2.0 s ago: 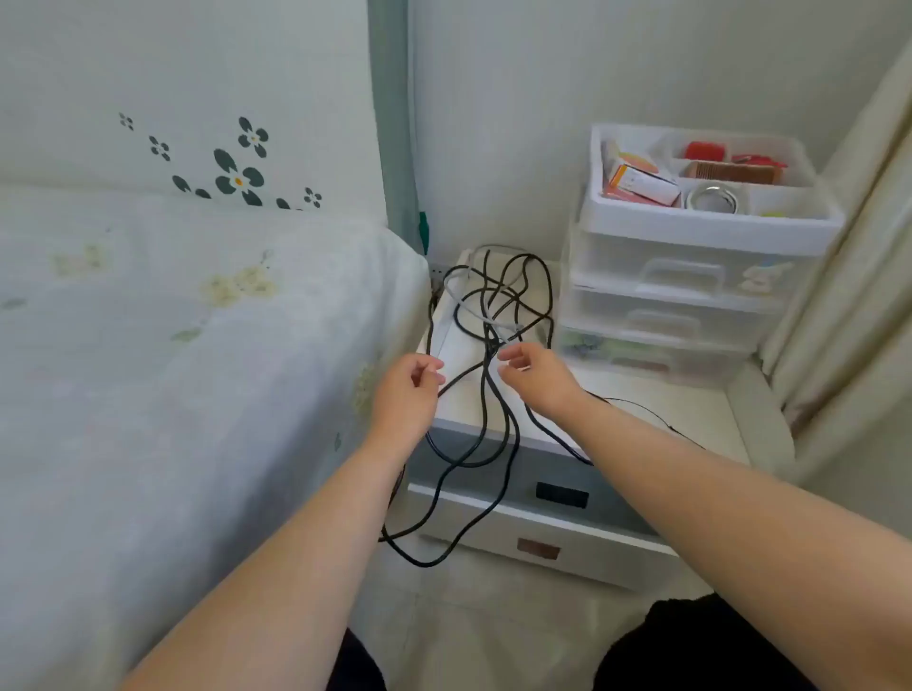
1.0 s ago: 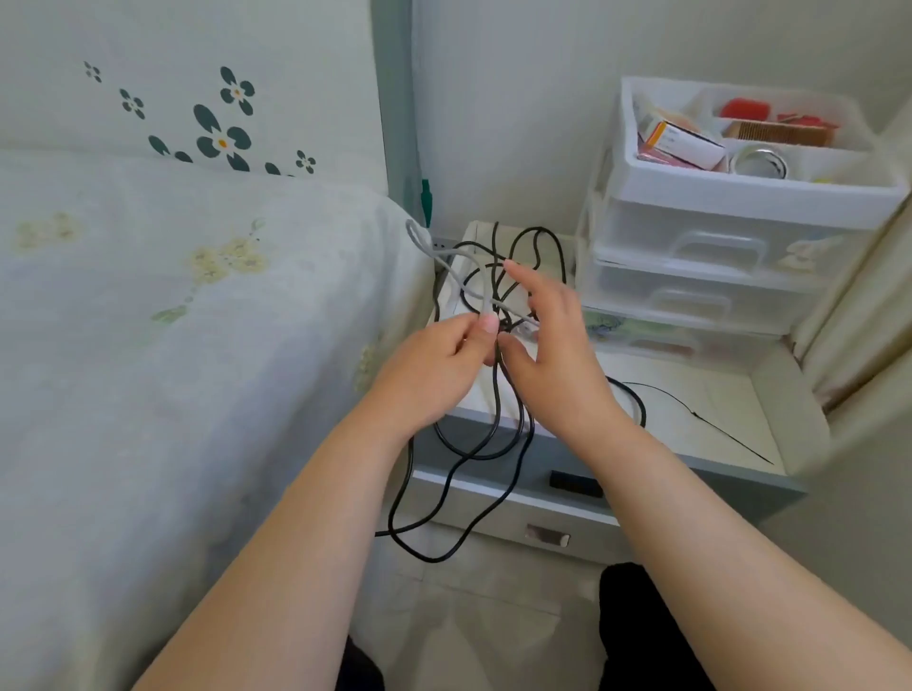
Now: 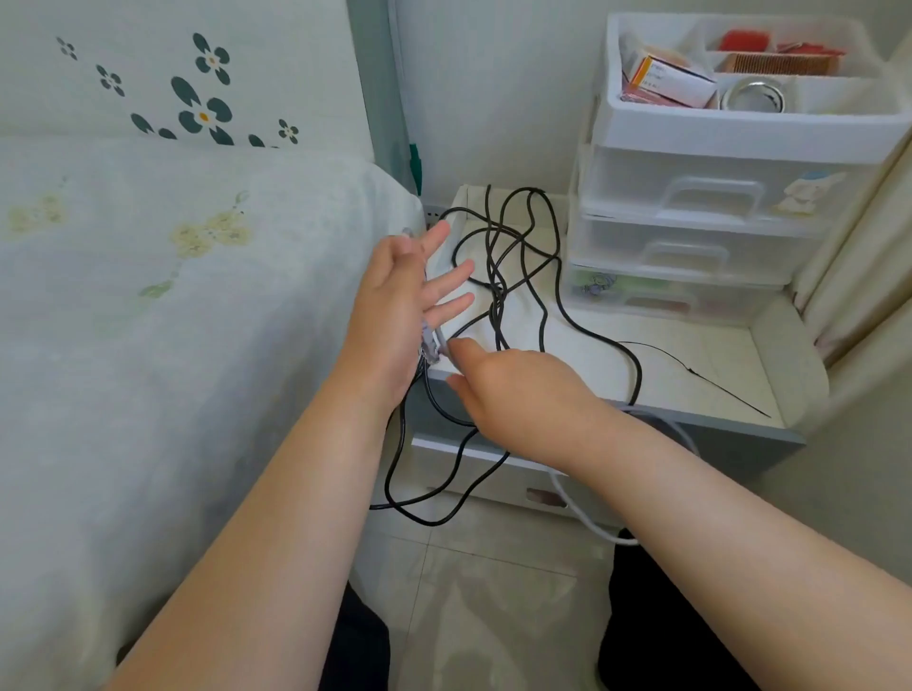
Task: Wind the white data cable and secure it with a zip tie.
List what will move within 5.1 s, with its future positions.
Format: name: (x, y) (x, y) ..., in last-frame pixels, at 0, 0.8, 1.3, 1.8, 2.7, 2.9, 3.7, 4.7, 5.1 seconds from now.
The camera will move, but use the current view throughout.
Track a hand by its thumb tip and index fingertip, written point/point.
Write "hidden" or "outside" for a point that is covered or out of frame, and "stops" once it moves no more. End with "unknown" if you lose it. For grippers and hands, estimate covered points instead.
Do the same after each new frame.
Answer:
grey-white data cable: (432, 342) (491, 345) (489, 292) (425, 298) (375, 286) (387, 305) (370, 304) (441, 314) (446, 329)
left hand: (410, 241)/(442, 246) (498, 318)/(508, 378) (464, 272)/(538, 306) (416, 240)/(442, 194) (403, 305)/(393, 270) (396, 304)/(400, 333) (352, 253)/(355, 323) (456, 280)/(444, 254) (450, 285)/(432, 251)
right hand: (452, 369)/(459, 355) (503, 321)/(522, 327) (571, 251)/(538, 265) (441, 330)/(428, 327) (441, 347)/(429, 344) (389, 334)/(418, 324) (405, 276)/(439, 340) (473, 404)/(452, 376) (470, 367)/(479, 371)

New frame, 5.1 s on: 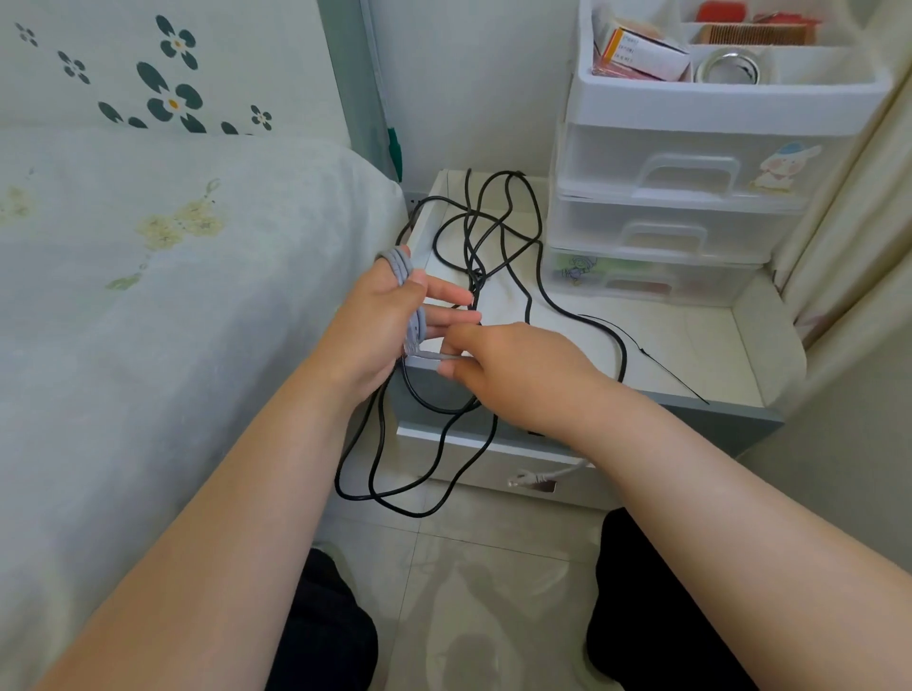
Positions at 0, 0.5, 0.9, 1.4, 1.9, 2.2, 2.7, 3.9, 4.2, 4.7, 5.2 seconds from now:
grey-white data cable: (412, 313) (467, 330) (458, 315) (414, 318) (421, 315) (418, 322) (412, 321) (486, 388) (518, 374) (584, 349) (574, 302)
left hand: (418, 269)/(401, 234) (472, 297)/(493, 336) (463, 283)/(474, 332) (401, 244)/(442, 240) (397, 260)/(424, 263) (395, 268)/(417, 274) (394, 264)/(426, 261) (479, 320)/(499, 354) (506, 305)/(533, 325) (588, 308)/(616, 348) (570, 300)/(585, 331)
right hand: (439, 351)/(450, 356) (468, 316)/(492, 289) (482, 274)/(490, 283) (427, 349)/(406, 339) (418, 353)/(412, 355) (437, 324)/(449, 339) (420, 350)/(434, 349) (456, 324)/(460, 300) (511, 294)/(519, 321) (582, 278)/(583, 303) (686, 339)/(730, 334)

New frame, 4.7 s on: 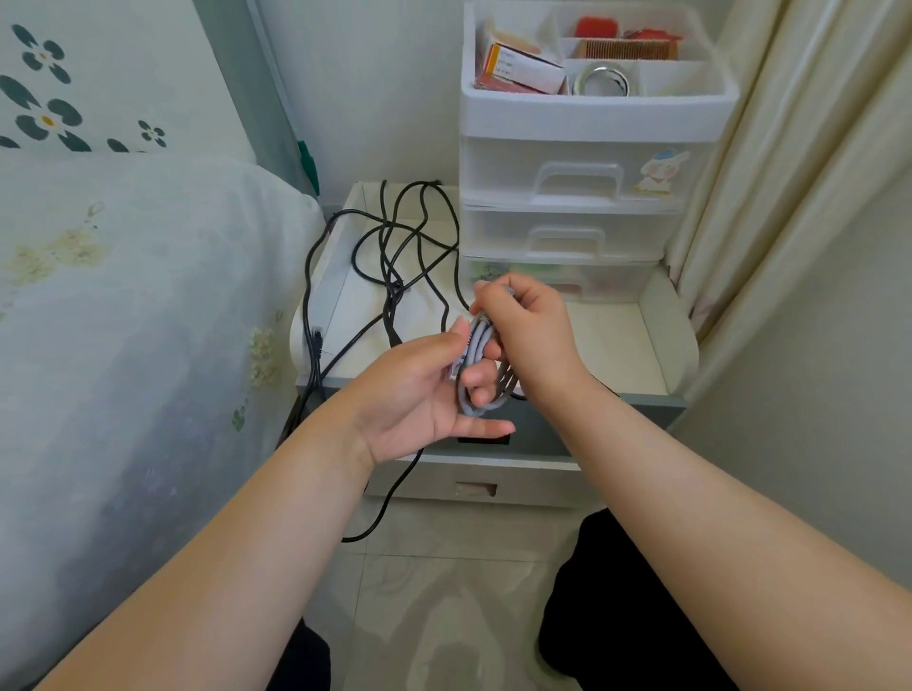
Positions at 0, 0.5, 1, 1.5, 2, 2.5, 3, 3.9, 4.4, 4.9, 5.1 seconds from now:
grey-white data cable: (480, 359) (472, 312) (439, 276) (472, 292) (448, 306) (420, 378) (415, 404) (421, 420) (427, 447) (422, 446) (420, 412)
white zip tie: hidden hidden (514, 263) (485, 304) (448, 357) hidden hidden hidden (414, 432) (403, 457) (398, 441)
left hand: (477, 319)/(505, 357) (468, 310)/(485, 340) (439, 284)/(459, 300) (466, 296)/(482, 315) (436, 293)/(454, 311) (414, 338)/(424, 370) (412, 356)/(422, 381) (430, 416)/(439, 429) (422, 446)/(417, 467) (420, 437)/(414, 458) (416, 412)/(402, 443)
right hand: (476, 288)/(478, 313) (596, 336)/(635, 328) (540, 279)/(534, 304) (491, 306)/(500, 322) (445, 326)/(436, 276) (407, 352)/(406, 315) (411, 346)/(422, 347) (403, 393)/(428, 382) (420, 416)/(418, 421) (418, 414)/(417, 414) (404, 428)/(398, 384)

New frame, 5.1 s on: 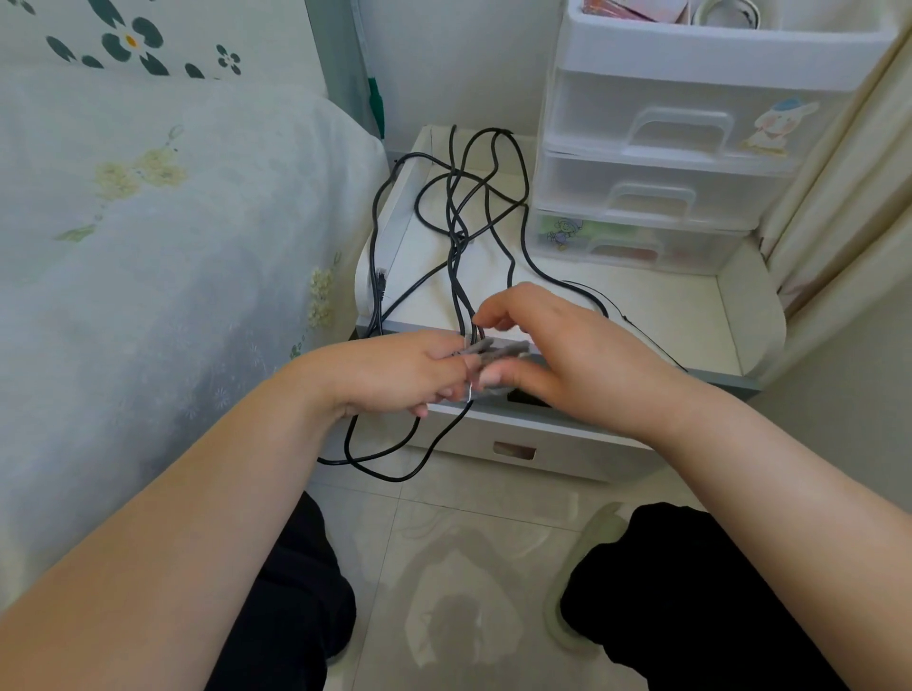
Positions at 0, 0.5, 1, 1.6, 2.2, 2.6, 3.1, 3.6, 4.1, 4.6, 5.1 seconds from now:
grey-white data cable: (494, 356) (472, 376) (455, 386) (484, 425) (458, 422) (460, 402) (461, 380) (452, 398) (455, 390) (462, 387) (450, 391)
left hand: (489, 356)/(473, 385) (486, 335)/(485, 365) (467, 365)/(468, 379) (483, 408)/(500, 424) (470, 418)/(478, 435) (479, 354)/(492, 378) (471, 353)/(482, 371) (458, 371)/(480, 379) (459, 370)/(475, 385) (473, 368)/(478, 374) (462, 371)/(479, 383)
right hand: (479, 369)/(476, 325) (489, 342)/(487, 341) (504, 341)/(477, 352) (484, 373)/(485, 385) (475, 392)/(493, 393) (513, 340)/(479, 336) (529, 340)/(501, 339) (490, 330)/(494, 337) (494, 340)/(488, 339) (490, 326)/(483, 332) (484, 329)/(492, 340)

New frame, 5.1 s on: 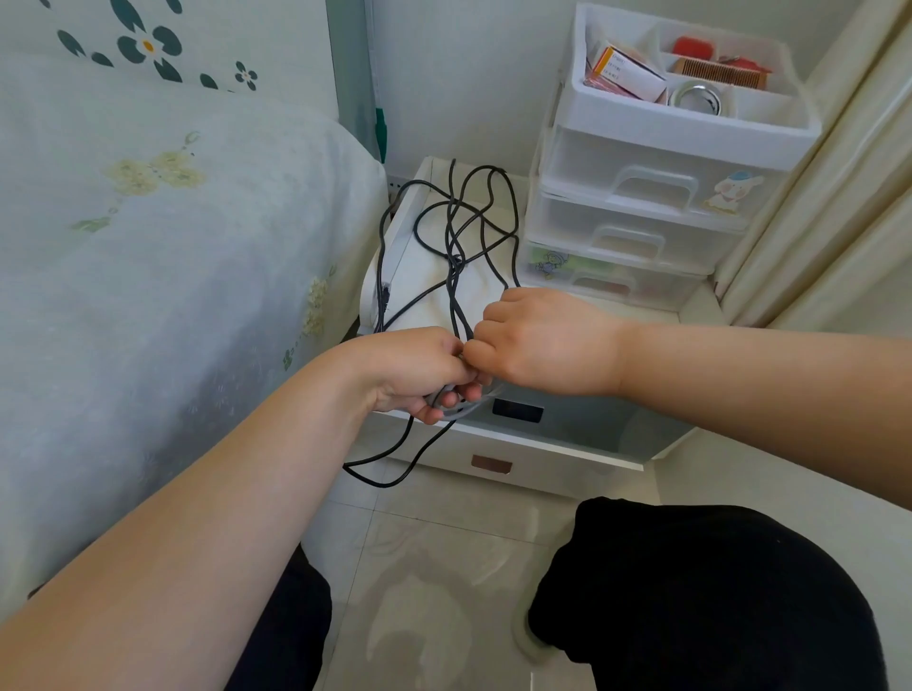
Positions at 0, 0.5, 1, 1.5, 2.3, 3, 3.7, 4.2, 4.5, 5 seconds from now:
grey-white data cable: (459, 395) (465, 388) (473, 395) (471, 314) (482, 251) (492, 249) (475, 262) (491, 269) (506, 271) (516, 281)
white zip tie: hidden hidden hidden hidden (488, 285) (492, 275) (478, 285) (497, 295) (511, 302) (506, 299)
left hand: (469, 378)/(485, 388) (488, 367)/(489, 380) (471, 382)/(489, 388) (483, 343)/(498, 323) (490, 281)/(510, 238) (495, 278)/(512, 249) (479, 291)/(492, 265) (495, 298)/(504, 266) (500, 302)/(522, 262) (510, 307)/(526, 281)
right hand: (494, 340)/(499, 351) (498, 330)/(502, 335) (501, 347)/(494, 351) (478, 322)/(497, 346) (494, 288)/(524, 292) (495, 276)/(495, 276) (505, 278)/(507, 288) (513, 277)/(507, 308) (516, 299)/(535, 313) (563, 251)/(569, 298)

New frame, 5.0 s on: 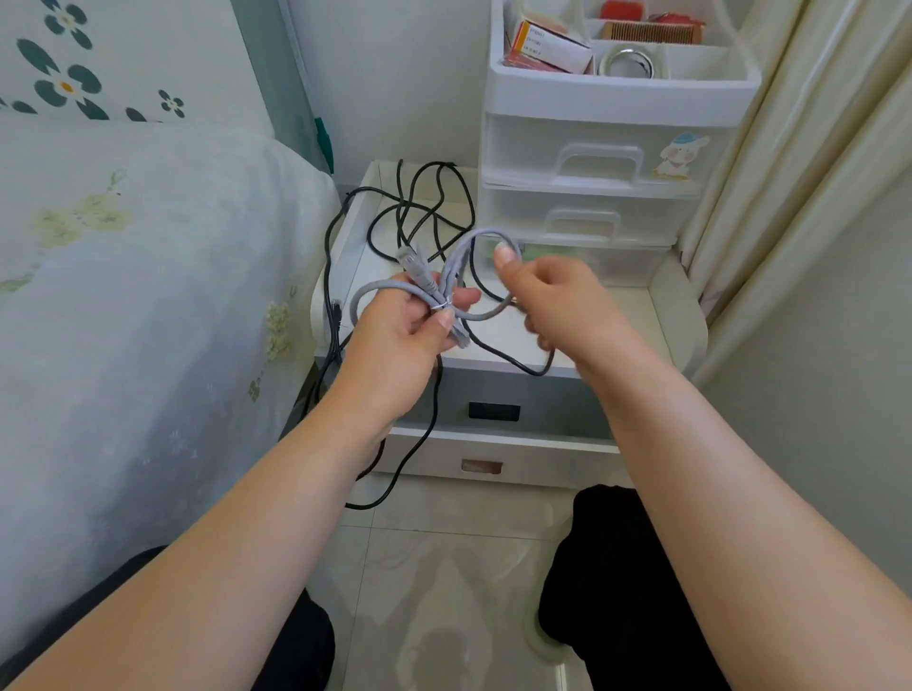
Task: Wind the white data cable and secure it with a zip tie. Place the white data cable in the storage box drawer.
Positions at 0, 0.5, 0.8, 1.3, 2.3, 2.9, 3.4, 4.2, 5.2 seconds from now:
grey-white data cable: (449, 285) (500, 292) (519, 297) (524, 300) (490, 261) (502, 253) (571, 156) (555, 201) hidden
white zip tie: (442, 305) (495, 310) (508, 305) (494, 310) (453, 262) (501, 207) (543, 159) hidden hidden
translucent plastic drawer: (581, 219) (581, 219) (581, 219) (581, 219) (586, 221) (589, 196) (589, 196) (589, 196) (573, 187)
left hand: (447, 313)/(460, 284) (497, 324)/(525, 308) (516, 317)/(544, 295) (507, 295)/(519, 299) (472, 260)/(484, 279) (489, 252)/(503, 266) (462, 223)/(486, 251) (454, 240)/(469, 255) (428, 245)/(446, 258)
right hand: (492, 247)/(509, 295) (547, 235)/(481, 316) (554, 239)/(491, 295) (558, 243)/(537, 302) (600, 180)/(585, 219) (532, 277)/(524, 215) (603, 158)/(610, 142) (578, 206)/(589, 210) (575, 213)/(607, 176)

